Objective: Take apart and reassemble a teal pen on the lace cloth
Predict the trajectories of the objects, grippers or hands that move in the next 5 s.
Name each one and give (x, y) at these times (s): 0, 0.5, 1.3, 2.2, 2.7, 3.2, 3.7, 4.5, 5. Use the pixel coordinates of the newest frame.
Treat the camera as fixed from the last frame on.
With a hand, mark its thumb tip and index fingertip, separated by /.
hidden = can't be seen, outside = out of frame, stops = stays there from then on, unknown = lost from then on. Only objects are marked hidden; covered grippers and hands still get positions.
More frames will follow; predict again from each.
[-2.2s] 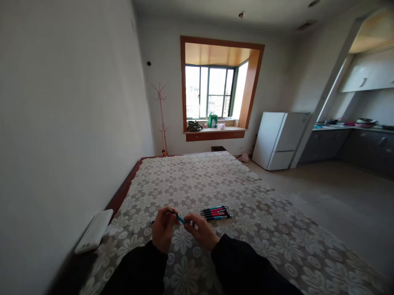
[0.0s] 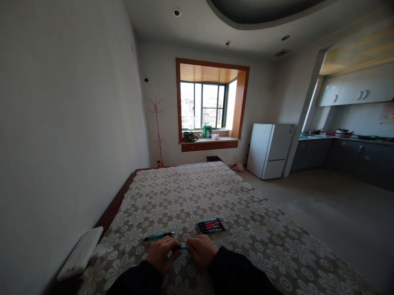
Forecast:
left hand: (179, 249)/(180, 249) (180, 250)/(179, 254) (180, 248)/(180, 244) (180, 243)/(182, 246) (180, 244)/(180, 250) (178, 242)/(179, 250) (180, 244)/(181, 247) (170, 238)/(175, 239) (172, 239)/(176, 239)

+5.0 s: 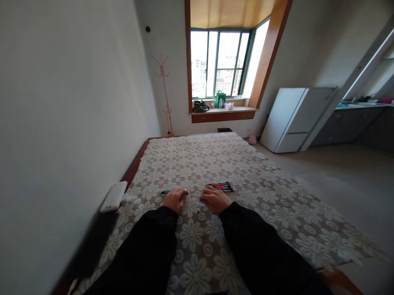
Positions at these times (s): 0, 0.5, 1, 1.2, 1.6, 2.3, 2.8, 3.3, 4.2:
teal pen barrel: hidden (204, 204) (207, 203) (207, 203) (207, 203) (211, 200) (210, 200) (208, 200) (209, 205)
thin pen refill: (193, 194) (196, 198) hidden hidden hidden (196, 202) stops
left hand: (185, 195)/(188, 196) (190, 198)/(193, 198) (184, 198)/(189, 194) (187, 197)/(190, 196) (188, 203)/(188, 202) (188, 202)/(189, 202) (189, 204)/(190, 204) (193, 205)/(192, 205) (187, 204)/(190, 203)
right hand: (203, 201)/(200, 202) (199, 198)/(200, 199) (208, 192)/(207, 194) (206, 194)/(206, 195) (209, 195)/(209, 197) (203, 200)/(203, 199) (205, 202)/(206, 200) (202, 204)/(203, 203) (204, 208)/(204, 204)

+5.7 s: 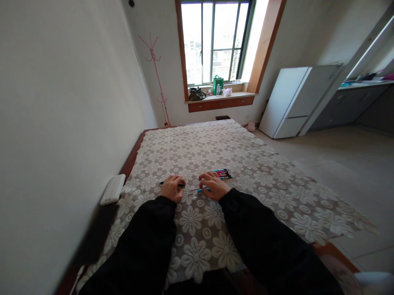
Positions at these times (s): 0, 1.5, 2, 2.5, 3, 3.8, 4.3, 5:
left hand: (179, 190)/(185, 185) (186, 191)/(186, 191) (187, 191)/(187, 191) (190, 191)/(190, 190) (186, 185)/(187, 186) stops
right hand: (203, 189)/(200, 190) (209, 184)/(208, 187) (207, 185)/(206, 187) (202, 184)/(202, 186) (202, 182)/(201, 178) (202, 191)/(198, 189) (196, 198)/(194, 196) (203, 187)/(203, 185)

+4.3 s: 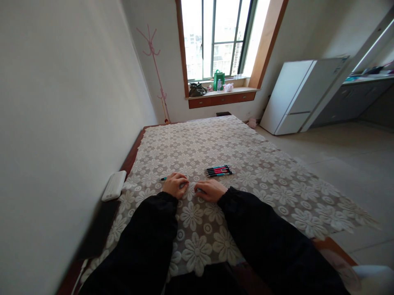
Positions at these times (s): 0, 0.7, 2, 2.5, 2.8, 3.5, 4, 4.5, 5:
left hand: (187, 184)/(189, 183) (187, 183)/(188, 183) (191, 185)/(193, 184) (191, 184)/(194, 183) stops
right hand: (197, 195)/(195, 193) (204, 183)/(204, 182) (198, 182)/(199, 181) (196, 183)/(200, 182) (198, 183)/(198, 181) stops

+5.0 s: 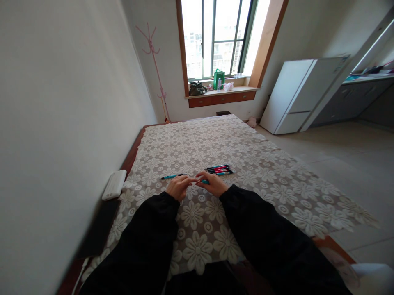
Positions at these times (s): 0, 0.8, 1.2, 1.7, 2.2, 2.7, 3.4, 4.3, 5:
left hand: (189, 183)/(196, 182) (190, 183)/(196, 181) (192, 184)/(195, 182) (195, 186)/(193, 183) (190, 180)/(180, 166) (197, 187)/(197, 181) (199, 190)/(199, 187) stops

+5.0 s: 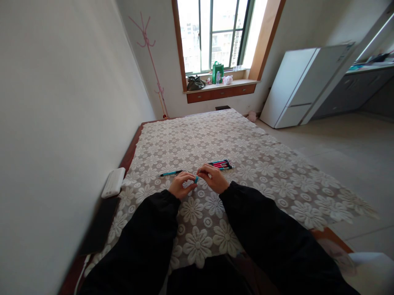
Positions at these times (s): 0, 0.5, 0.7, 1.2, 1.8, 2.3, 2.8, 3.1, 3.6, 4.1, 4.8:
teal pen barrel: (196, 179) (196, 179) (196, 179) (196, 179) (194, 179) (189, 173) (178, 167) (178, 167) (184, 170) (189, 173) (189, 173)
thin pen refill: hidden hidden hidden hidden (196, 173) (191, 166) (176, 159) (179, 158) (189, 161) (196, 166) (196, 168)
black pen grip section: hidden hidden hidden hidden hidden hidden hidden hidden (197, 169) (209, 156) (204, 161)
left hand: (196, 185)/(196, 182) (196, 184)/(196, 182) (196, 183)/(196, 181) (197, 184)/(196, 182) (196, 184)/(197, 182) (190, 177)/(191, 175) (179, 171)/(179, 167) (178, 171)/(179, 167) (184, 174)/(185, 171) (188, 177)/(189, 175) (189, 177)/(191, 174)
right hand: (198, 174)/(198, 176) (198, 174)/(197, 176) (198, 174)/(197, 177) (197, 174)/(197, 177) (196, 176)/(197, 178) (199, 175)/(195, 176) (189, 194)/(183, 185) (185, 188)/(182, 183) (198, 170)/(194, 169) (212, 154)/(212, 154) (207, 158)/(208, 158)

